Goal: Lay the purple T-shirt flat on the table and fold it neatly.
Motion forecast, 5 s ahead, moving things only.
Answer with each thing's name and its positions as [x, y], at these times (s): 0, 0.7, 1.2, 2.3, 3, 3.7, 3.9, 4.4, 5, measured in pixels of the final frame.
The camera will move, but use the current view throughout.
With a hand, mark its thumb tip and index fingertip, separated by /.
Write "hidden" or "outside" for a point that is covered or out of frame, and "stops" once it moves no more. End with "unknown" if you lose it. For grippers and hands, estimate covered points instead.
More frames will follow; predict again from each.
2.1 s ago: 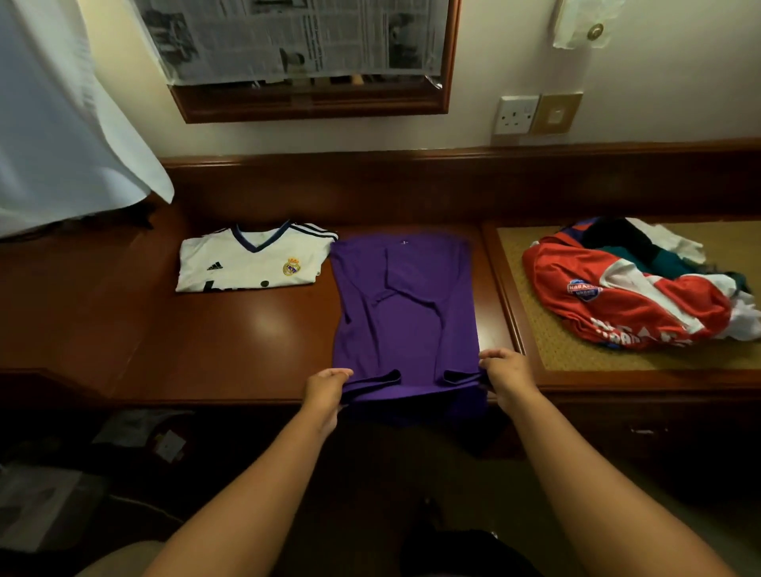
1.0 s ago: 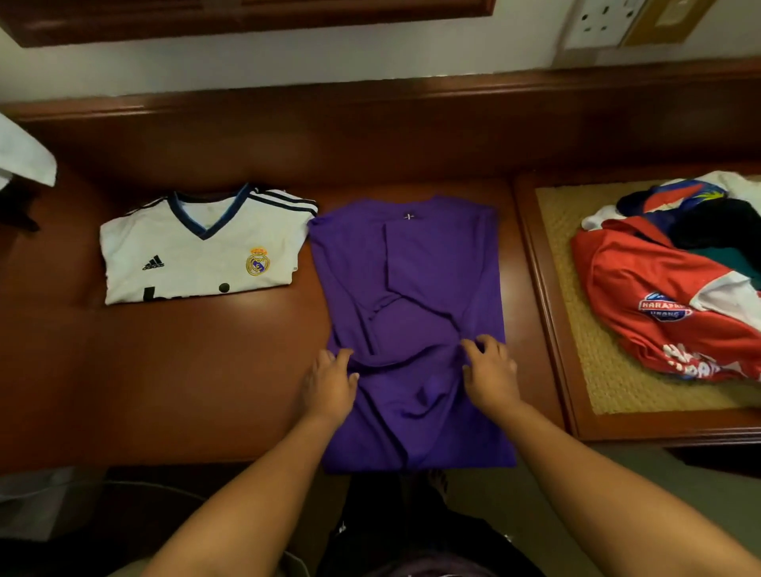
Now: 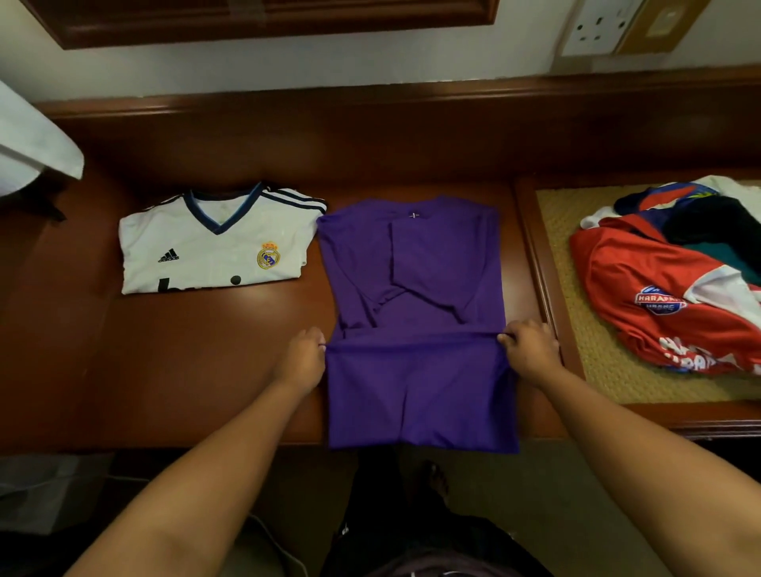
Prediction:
purple T-shirt: [416, 324] [416, 324] [419, 330] [417, 334] [421, 303] [412, 267] stops
left hand: [318, 349]/[319, 346] [338, 443]/[331, 447] [313, 453]/[314, 454] [335, 443]/[335, 441] [308, 369]/[320, 357] [318, 247]/[322, 247] [323, 225]/[326, 227] [331, 222]/[329, 222] [343, 314]/[333, 321]
right hand: [504, 334]/[505, 336] [505, 435]/[510, 428] [547, 451]/[543, 441] [508, 436]/[521, 444] [538, 354]/[532, 351] [502, 230]/[497, 229] [492, 211]/[488, 211] [482, 203]/[481, 201] [492, 297]/[498, 292]

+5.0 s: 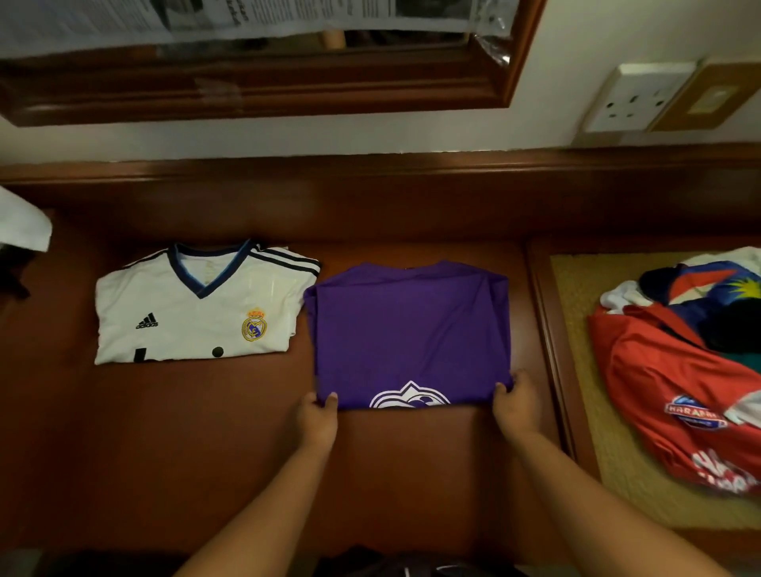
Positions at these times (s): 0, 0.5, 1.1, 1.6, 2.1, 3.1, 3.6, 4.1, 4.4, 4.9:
purple T-shirt: [410, 337] [415, 360] [414, 356] [414, 356] [414, 356] [410, 355] [395, 346] [451, 370] [438, 360] [412, 391]
left hand: [333, 396]/[322, 401] [323, 425]/[322, 429] [397, 403]/[384, 370] [350, 396]/[333, 369] [390, 343]/[384, 315] [460, 356]/[456, 340] [462, 334]/[462, 339] [467, 330]/[479, 327] [383, 315]/[410, 316] [319, 394]/[319, 413]
right hand: [499, 386]/[506, 377] [530, 433]/[528, 438] [416, 390]/[423, 358] [487, 384]/[503, 358] [412, 341]/[420, 311] [491, 369]/[487, 347] [479, 400]/[474, 378] [493, 362]/[491, 364] [526, 355]/[490, 361] [505, 392]/[515, 383]

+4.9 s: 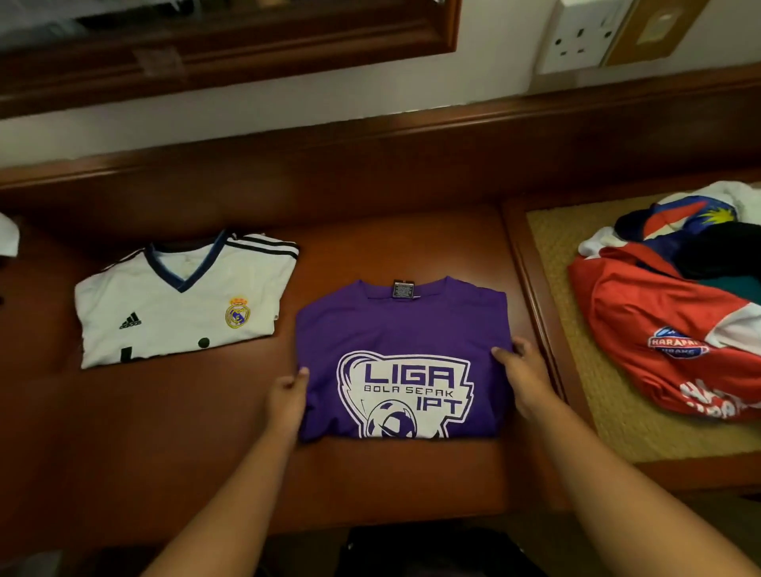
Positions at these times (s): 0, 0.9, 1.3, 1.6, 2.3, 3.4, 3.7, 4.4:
purple T-shirt: [402, 360] [406, 372] [405, 371] [405, 371] [405, 371] [404, 372] [408, 372] [399, 394]
left hand: [308, 371]/[310, 390] [332, 462]/[312, 428] [368, 391]/[352, 359] [348, 393]/[325, 364] [354, 380]/[341, 351] [320, 382]/[316, 382] [325, 380]/[307, 340] [309, 402]/[299, 358]
right hand: [491, 349]/[501, 339] [514, 397]/[527, 388] [449, 363]/[463, 332] [442, 363]/[462, 330] [439, 355]/[461, 323] [477, 367]/[483, 360] [490, 365]/[514, 322] [485, 359]/[475, 328]

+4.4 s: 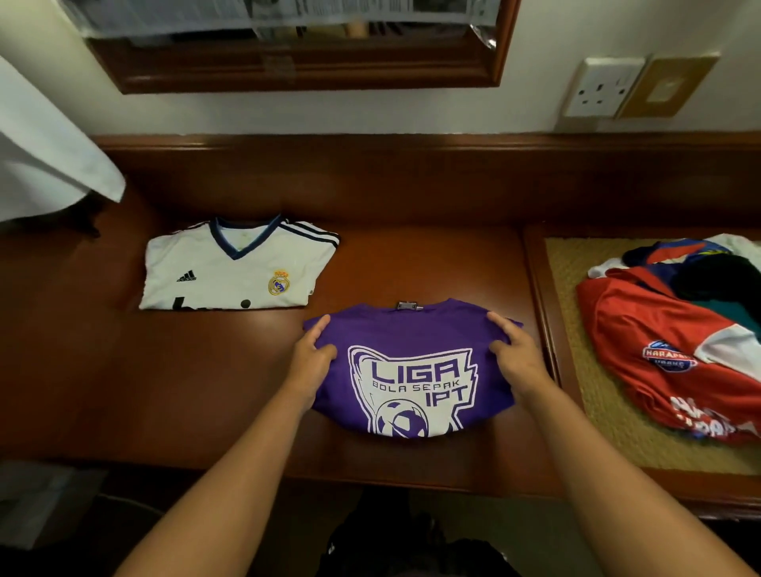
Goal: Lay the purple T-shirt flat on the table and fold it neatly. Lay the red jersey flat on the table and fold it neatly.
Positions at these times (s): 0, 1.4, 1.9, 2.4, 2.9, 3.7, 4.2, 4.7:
purple T-shirt: [411, 366] [239, 264] [244, 269] [251, 299] [255, 303] [252, 299] [239, 272] [248, 267]
folded white Real Madrid jersey: [235, 268] [235, 268] [312, 248] [328, 279] [326, 264] [335, 274] [319, 254] [320, 265]
left hand: [334, 354]/[331, 318] [162, 274]/[148, 259] [152, 295]/[143, 289] [163, 318]/[156, 322] [194, 245]/[189, 229] [188, 303]/[186, 286] [191, 294]/[187, 274] [201, 293]/[201, 277]
right hand: [493, 341]/[487, 316] [287, 264]/[313, 244] [295, 287]/[318, 279] [296, 316]/[315, 317] [278, 247]/[293, 229] [286, 293]/[319, 280] [247, 277]/[275, 259] [253, 283]/[276, 266]

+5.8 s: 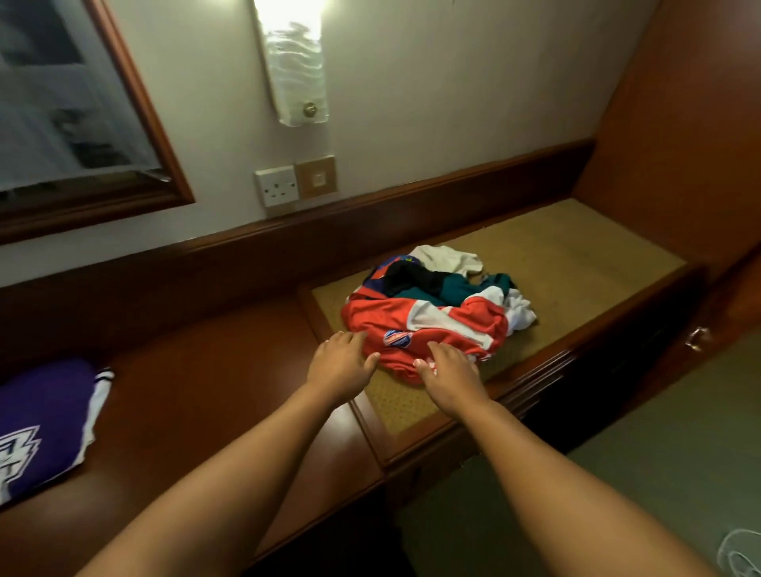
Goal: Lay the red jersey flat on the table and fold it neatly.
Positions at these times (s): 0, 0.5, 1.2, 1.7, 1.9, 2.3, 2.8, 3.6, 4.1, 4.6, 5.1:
red jersey: [422, 327] [418, 361] [421, 352] [395, 276] [376, 265] [402, 247] [395, 198] [280, 368] [287, 441] outside [227, 495]
left hand: [376, 354]/[365, 333] [408, 323]/[409, 299] [416, 261]/[410, 261] [405, 149]/[404, 143] [370, 157]/[374, 150] [474, 206]/[432, 164] [369, 43]/[360, 51] [124, 252]/[122, 305] outside outside outside
right hand: [418, 360]/[430, 341] [470, 334]/[461, 308] [489, 249]/[479, 248] [488, 146]/[487, 144] [494, 118]/[483, 118] [494, 54]/[485, 78] outside [438, 169]/[426, 183] [375, 443]/[387, 470] outside outside

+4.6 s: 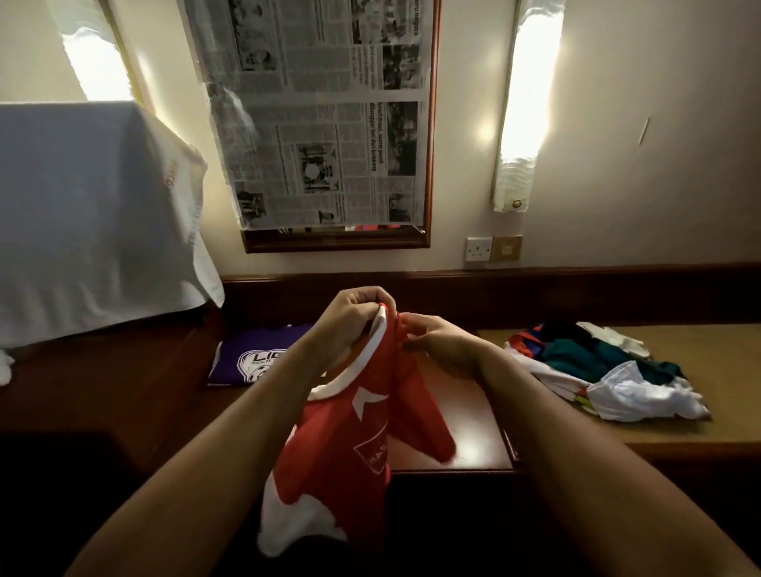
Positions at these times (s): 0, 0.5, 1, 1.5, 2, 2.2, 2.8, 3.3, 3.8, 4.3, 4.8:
red jersey: [351, 440] [400, 423] [460, 424] [434, 468] [393, 469] [395, 483] [409, 492] [412, 445] [426, 423] [424, 400] [417, 379]
left hand: [377, 317]/[396, 318] [382, 414]/[376, 430] [349, 370]/[352, 363] [354, 362]/[351, 366] [339, 363]/[349, 364] [331, 363]/[341, 370] [324, 397]/[327, 401] [334, 380]/[347, 368] [357, 365]/[358, 376] [363, 352]/[359, 356] [355, 323]/[350, 328]
right hand: [397, 346]/[379, 330] [427, 299]/[412, 298] [549, 353]/[528, 348] [532, 411]/[518, 416] [484, 448]/[478, 432] [454, 433]/[452, 442] [479, 389]/[470, 389] [483, 381]/[487, 376] [487, 372]/[479, 373] [487, 343]/[479, 342] [467, 325]/[465, 326]

